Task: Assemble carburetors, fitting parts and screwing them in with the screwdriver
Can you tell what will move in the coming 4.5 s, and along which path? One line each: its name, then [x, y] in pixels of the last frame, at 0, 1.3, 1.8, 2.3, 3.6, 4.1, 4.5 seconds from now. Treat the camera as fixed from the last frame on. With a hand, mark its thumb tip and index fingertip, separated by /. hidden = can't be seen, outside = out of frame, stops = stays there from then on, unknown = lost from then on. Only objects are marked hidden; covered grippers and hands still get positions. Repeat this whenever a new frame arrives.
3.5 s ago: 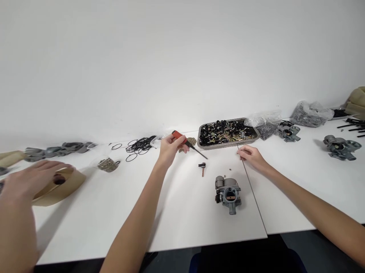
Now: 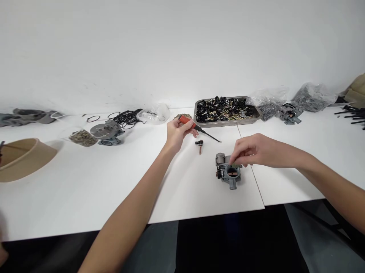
red-handled screwdriver: [194, 126] [198, 125] [198, 125] [198, 121] [197, 101] [220, 121] [222, 121]
left hand: [196, 121]/[192, 123] [199, 117]/[197, 120] [204, 121]/[199, 123] [203, 115]/[197, 119] [204, 90]/[204, 93] [231, 122]/[235, 118] [230, 126]/[234, 121]
right hand: [235, 163]/[230, 167] [222, 148]/[224, 144] [223, 148]/[227, 147] [223, 145]/[228, 145] [232, 190]/[212, 171] [229, 190]/[214, 175] [230, 190]/[215, 174]

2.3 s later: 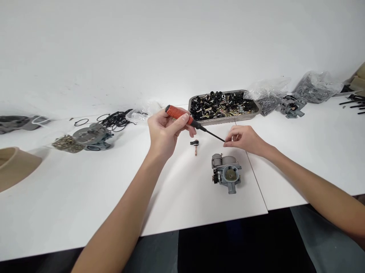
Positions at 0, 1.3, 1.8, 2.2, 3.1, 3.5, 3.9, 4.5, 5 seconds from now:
red-handled screwdriver: [189, 121] [179, 95] [211, 120] [214, 120] [228, 131] [225, 132] [228, 133] stops
left hand: [194, 113]/[188, 118] [186, 80]/[188, 84] [225, 121]/[230, 116] [225, 126]/[229, 119] unknown
right hand: [221, 145]/[226, 145] [232, 197]/[209, 176] [229, 197]/[212, 180] [229, 196]/[213, 179] [230, 199]/[212, 180] [230, 198]/[212, 180] [230, 198]/[212, 180] [232, 176]/[209, 165] [229, 172]/[210, 166]

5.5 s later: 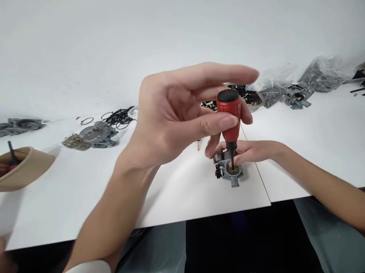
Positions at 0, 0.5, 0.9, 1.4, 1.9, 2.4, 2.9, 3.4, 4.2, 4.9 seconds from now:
red-handled screwdriver: [230, 127] hidden hidden hidden [240, 137] hidden hidden [204, 110] [217, 127] [217, 130]
gray metal carburetor: [230, 168] [229, 173] [229, 173] [229, 173] [237, 168] [236, 169] [310, 132] [335, 104] stops
left hand: [236, 120]/[270, 75] [244, 122]/[251, 74] [267, 139]/[253, 106] [260, 134]/[259, 85] [259, 157]/[256, 138] unknown
right hand: [229, 164]/[211, 159] [242, 89]/[221, 98] [201, 114]/[245, 114] unknown

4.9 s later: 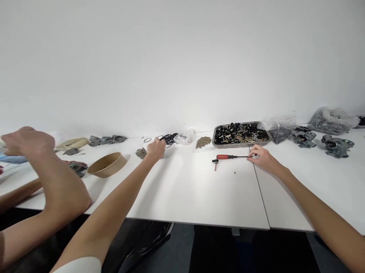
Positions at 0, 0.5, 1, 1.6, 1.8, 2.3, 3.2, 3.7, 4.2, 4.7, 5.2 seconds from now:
gray metal carburetor: [160, 149] [183, 150] [249, 194] [239, 197] stops
brass shaft with black lever: [216, 163] [216, 163] [216, 163] [216, 163] [216, 163] [215, 164] [214, 165] [207, 162] [219, 190] [230, 194] [230, 194]
left hand: [166, 148]/[165, 146] [183, 145]/[177, 143] [244, 190]/[241, 178] [231, 171]/[231, 168] [234, 172]/[234, 173] [227, 155]/[227, 156] [218, 162]/[215, 157] [209, 161]/[207, 162] [218, 188]/[217, 191] [228, 201]/[228, 197] [226, 197]/[228, 193]
right hand: [249, 158]/[250, 160] [251, 155]/[250, 156] [251, 154]/[251, 157] [249, 155]/[249, 157] [249, 154]/[249, 158] [249, 154]/[248, 157] [240, 153]/[239, 155] [231, 159]/[231, 164] [220, 185]/[227, 190] stops

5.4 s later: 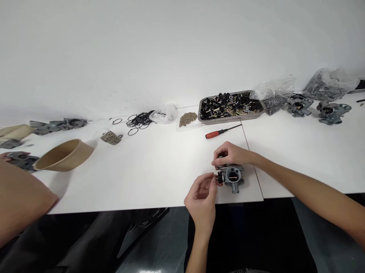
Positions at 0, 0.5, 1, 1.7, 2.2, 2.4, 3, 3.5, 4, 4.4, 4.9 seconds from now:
red-handled screwdriver: [218, 133] [218, 133] [218, 133] [218, 133] [218, 133] [218, 133] [218, 133] [218, 133] [218, 133] [218, 133] [209, 125]
left hand: [216, 177]/[215, 175] [217, 176]/[219, 180] [217, 176]/[220, 178] [218, 179]/[220, 174] [216, 179]/[216, 173] [216, 178]/[218, 174] [220, 180]/[217, 173] [219, 182]/[217, 175] [220, 183]/[220, 178] [202, 149]/[203, 148] [209, 125]/[208, 125]
right hand: [211, 165]/[217, 168] [211, 165]/[217, 168] [211, 164]/[218, 168] [211, 164]/[218, 168] [211, 164]/[218, 167] [211, 164]/[218, 168] [211, 165]/[217, 167] [211, 164]/[217, 167] [210, 164]/[217, 167] [214, 153]/[215, 159] [224, 133]/[228, 144]

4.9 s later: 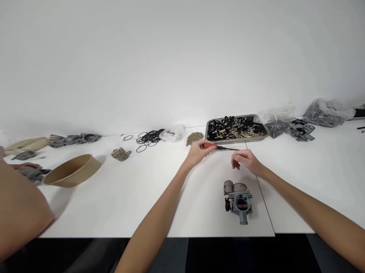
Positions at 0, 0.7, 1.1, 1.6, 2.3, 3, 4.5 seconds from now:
left hand: [216, 147]/[215, 146] [210, 139]/[210, 143] [207, 141]/[207, 144] [208, 142]/[208, 145] stops
right hand: [231, 156]/[234, 167] [241, 139]/[241, 149] [256, 125]/[252, 123] [241, 125]/[236, 127] [241, 125]/[241, 126] [249, 130]/[249, 131] [239, 203]/[233, 205]

